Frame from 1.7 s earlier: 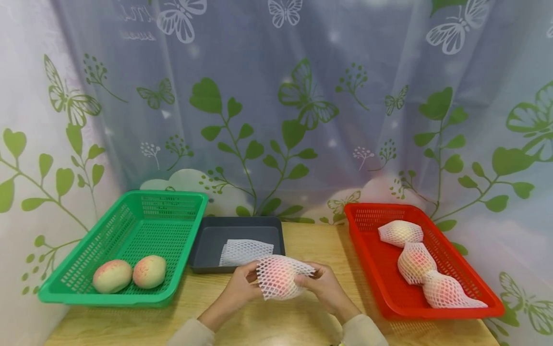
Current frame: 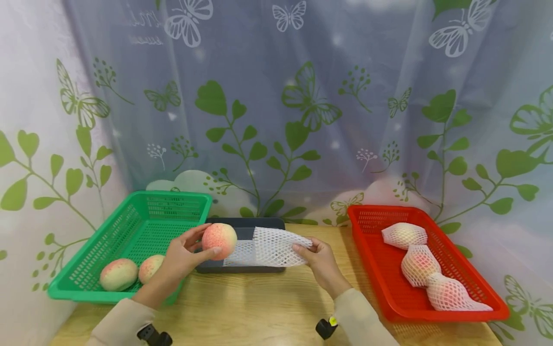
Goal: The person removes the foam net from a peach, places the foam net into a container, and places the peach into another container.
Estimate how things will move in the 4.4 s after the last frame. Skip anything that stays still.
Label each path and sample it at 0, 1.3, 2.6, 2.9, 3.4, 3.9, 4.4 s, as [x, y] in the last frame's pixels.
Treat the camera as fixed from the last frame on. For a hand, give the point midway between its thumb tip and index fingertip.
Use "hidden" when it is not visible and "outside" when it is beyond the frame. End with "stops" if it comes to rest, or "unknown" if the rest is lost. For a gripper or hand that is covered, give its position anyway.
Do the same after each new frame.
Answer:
pink and yellow peach: [219, 240] [168, 221] [176, 250] stops
white foam net: [279, 247] [262, 216] [251, 231] [253, 237] [250, 244] [250, 242] [252, 235]
left hand: [218, 233] [174, 214] [183, 240] [183, 240] [183, 240] [183, 240] [183, 233]
right hand: [293, 240] [276, 213] [268, 229] [269, 237] [269, 244] [267, 238] [270, 231]

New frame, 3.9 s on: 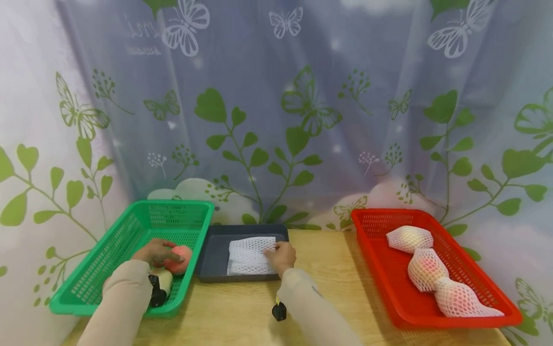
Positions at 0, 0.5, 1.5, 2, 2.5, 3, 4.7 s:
left hand: [185, 248] [185, 241] [230, 224] [266, 233] [306, 245] [338, 256] [383, 284]
right hand: [270, 244] [273, 238] [308, 217] [343, 218] [390, 230] [430, 250] unknown

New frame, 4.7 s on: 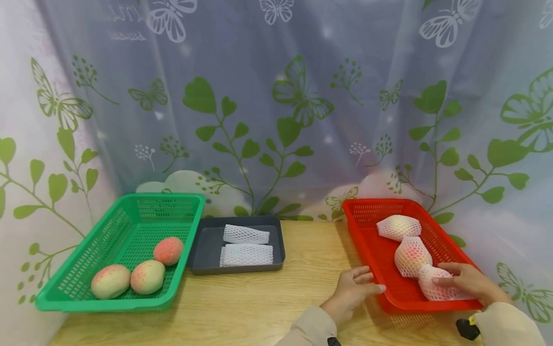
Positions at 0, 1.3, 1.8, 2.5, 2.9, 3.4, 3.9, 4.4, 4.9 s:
pink and yellow peach: hidden [433, 283] [433, 279] [441, 268] [436, 260] [415, 252] [389, 247] [356, 250] [320, 263]
white foam net: hidden [434, 284] [436, 281] [445, 271] [440, 264] [418, 256] [392, 252] [357, 254] [321, 266]
left hand: [373, 272] [376, 276] [376, 276] [376, 276] [376, 276] [373, 273] [358, 251] [335, 241] [310, 246]

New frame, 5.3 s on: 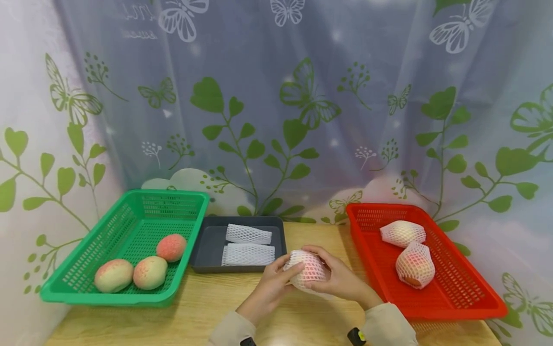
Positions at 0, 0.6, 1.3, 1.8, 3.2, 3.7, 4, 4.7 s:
pink and yellow peach: [307, 270] [287, 276] [282, 287] [280, 286] [274, 281] stops
white foam net: [308, 272] [290, 278] [285, 287] [282, 286] [274, 281] stops
left hand: [299, 253] [277, 261] [272, 275] [269, 276] [261, 273] [256, 272] [251, 265] [236, 240]
right hand: [303, 260] [296, 268] [289, 273] [286, 271] [283, 268] [286, 267] [296, 256] [324, 240]

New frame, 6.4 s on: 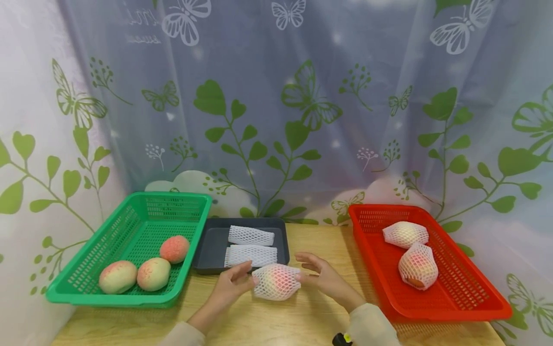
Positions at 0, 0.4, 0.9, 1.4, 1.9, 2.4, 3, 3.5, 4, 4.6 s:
pink and yellow peach: [276, 282] [276, 282] [277, 283] [279, 282] [283, 278] [287, 272] [287, 271] [286, 273] [282, 274] [277, 276]
white foam net: [276, 282] [276, 282] [277, 283] [279, 282] [283, 278] [287, 272] [287, 271] [285, 273] [283, 274] [279, 276]
left hand: [256, 266] [264, 271] [269, 271] [271, 270] [270, 263] [257, 256] [263, 264] [265, 265] [269, 268] [269, 269]
right hand: [295, 260] [285, 269] [281, 271] [282, 271] [285, 267] [290, 261] [290, 261] [289, 262] stops

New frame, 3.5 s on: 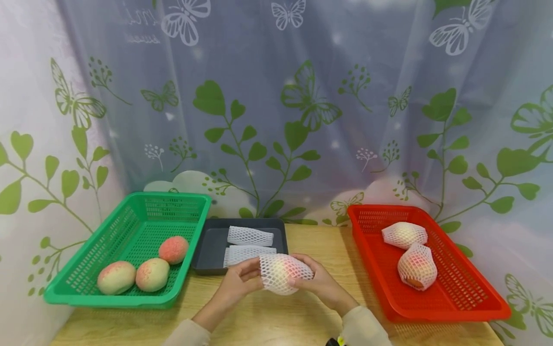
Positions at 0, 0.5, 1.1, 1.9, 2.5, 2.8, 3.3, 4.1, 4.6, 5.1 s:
pink and yellow peach: [285, 274] [281, 275] [277, 276] [266, 263] [235, 236] [202, 222] [155, 217] [139, 236] [145, 249] hidden
white foam net: [284, 274] [282, 275] [278, 276] [279, 264] [273, 238] [267, 230] [258, 229] [252, 245] [250, 250] [249, 252]
left hand: [265, 266] [269, 269] [268, 269] [257, 257] [234, 229] [201, 214] [159, 208] [144, 225] [151, 237] unknown
right hand: [289, 262] [288, 263] [287, 266] [289, 254] [287, 234] [283, 226] [275, 226] [268, 244] [266, 243] [264, 250]

